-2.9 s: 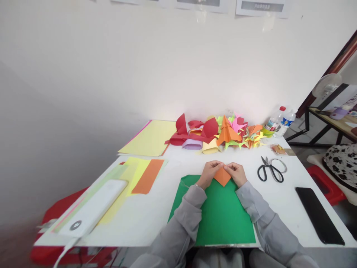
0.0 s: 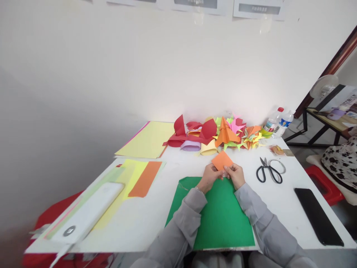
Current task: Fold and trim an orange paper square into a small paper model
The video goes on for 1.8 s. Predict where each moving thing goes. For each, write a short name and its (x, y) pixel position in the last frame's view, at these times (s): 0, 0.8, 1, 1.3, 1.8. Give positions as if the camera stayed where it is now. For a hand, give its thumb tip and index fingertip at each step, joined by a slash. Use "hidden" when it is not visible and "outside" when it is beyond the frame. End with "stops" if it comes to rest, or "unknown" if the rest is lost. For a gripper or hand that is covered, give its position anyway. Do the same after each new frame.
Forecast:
right hand: (224, 166)/(228, 172) (231, 162)/(233, 169) (227, 164)/(229, 170) (230, 161)/(229, 169) (222, 169)/(224, 175)

